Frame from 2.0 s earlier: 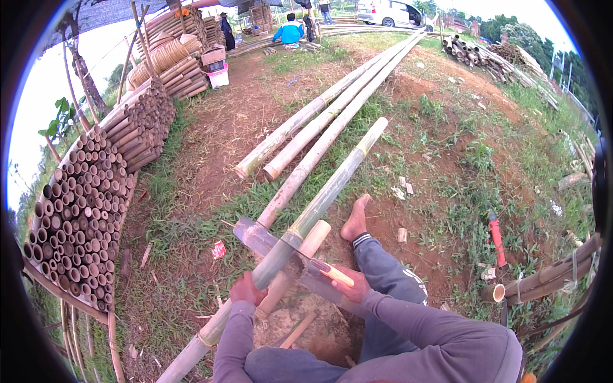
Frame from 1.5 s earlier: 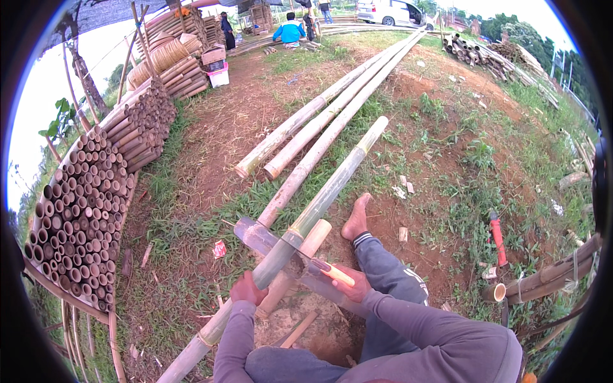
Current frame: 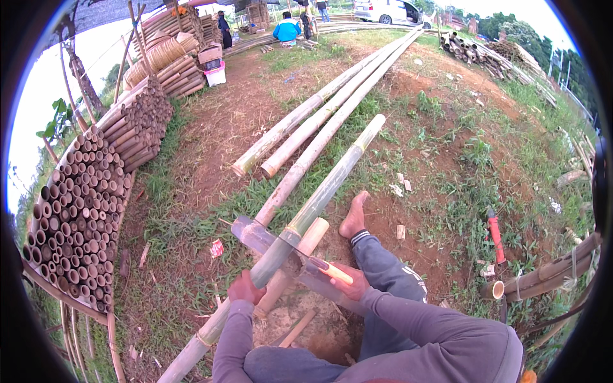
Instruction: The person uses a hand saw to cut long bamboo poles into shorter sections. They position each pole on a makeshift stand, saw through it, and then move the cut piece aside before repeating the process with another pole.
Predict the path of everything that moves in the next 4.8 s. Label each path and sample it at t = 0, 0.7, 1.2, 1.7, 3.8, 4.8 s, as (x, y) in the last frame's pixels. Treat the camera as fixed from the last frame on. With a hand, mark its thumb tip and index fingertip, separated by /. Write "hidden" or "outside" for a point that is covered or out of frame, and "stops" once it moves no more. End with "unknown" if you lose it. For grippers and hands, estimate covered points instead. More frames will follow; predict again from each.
hand saw with orange and yellow handle: (316, 262) (316, 262) (316, 262) (316, 262) (315, 267) (311, 239)
left hand: (265, 289)/(248, 277) (265, 289)/(248, 277) (265, 290)/(248, 277) (265, 289)/(248, 278) (264, 293)/(246, 279) (268, 278)/(254, 266)
right hand: (332, 281)/(331, 264) (331, 282)/(330, 264) (332, 282)/(331, 264) (332, 282)/(331, 264) (330, 286)/(330, 268) (339, 256)/(339, 243)

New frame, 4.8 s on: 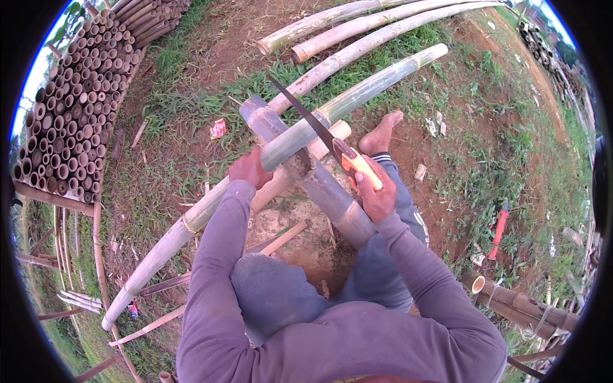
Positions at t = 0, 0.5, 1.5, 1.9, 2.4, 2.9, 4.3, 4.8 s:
hand saw with orange and yellow handle: (332, 144) (336, 145) (343, 173) (347, 180) (348, 180) (349, 181) (352, 186) (352, 186)
long pale green bamboo pole: (213, 200) (208, 202) (210, 206) (211, 216) stops
left hand: (267, 174)/(255, 156) (267, 173)/(255, 153) (266, 182)/(255, 158) (268, 193)/(258, 171) stops
right hand: (357, 174)/(361, 159) (360, 174)/(364, 158) (348, 216)/(361, 193) (351, 212)/(365, 194) (352, 210)/(365, 194) (352, 210)/(366, 195) (394, 207)/(414, 189) (388, 213)/(408, 199)

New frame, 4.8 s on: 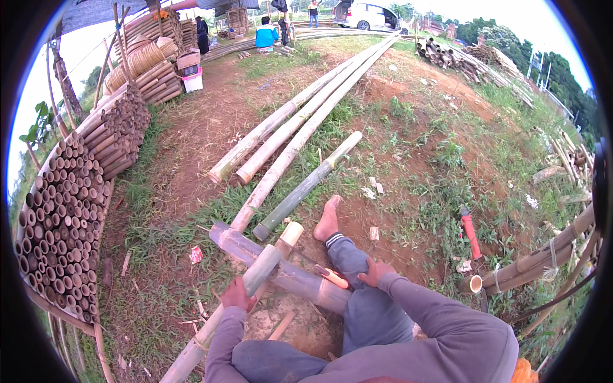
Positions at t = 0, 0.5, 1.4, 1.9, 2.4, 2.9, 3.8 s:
long pale green bamboo pole: (213, 326) (213, 326) (213, 326) (213, 325) (212, 324) (202, 339) (183, 382)
left hand: (254, 298)/(239, 281) (255, 298)/(240, 281) (254, 298)/(240, 280) (254, 298)/(240, 280) (254, 298)/(238, 281) (244, 308)/(229, 288) (199, 365)/outside
right hand: (359, 277)/(372, 259) (359, 276)/(372, 259) (359, 277)/(372, 259) (359, 277)/(372, 259) (359, 277)/(371, 260) (359, 274)/(372, 255) (321, 295)/(314, 280)

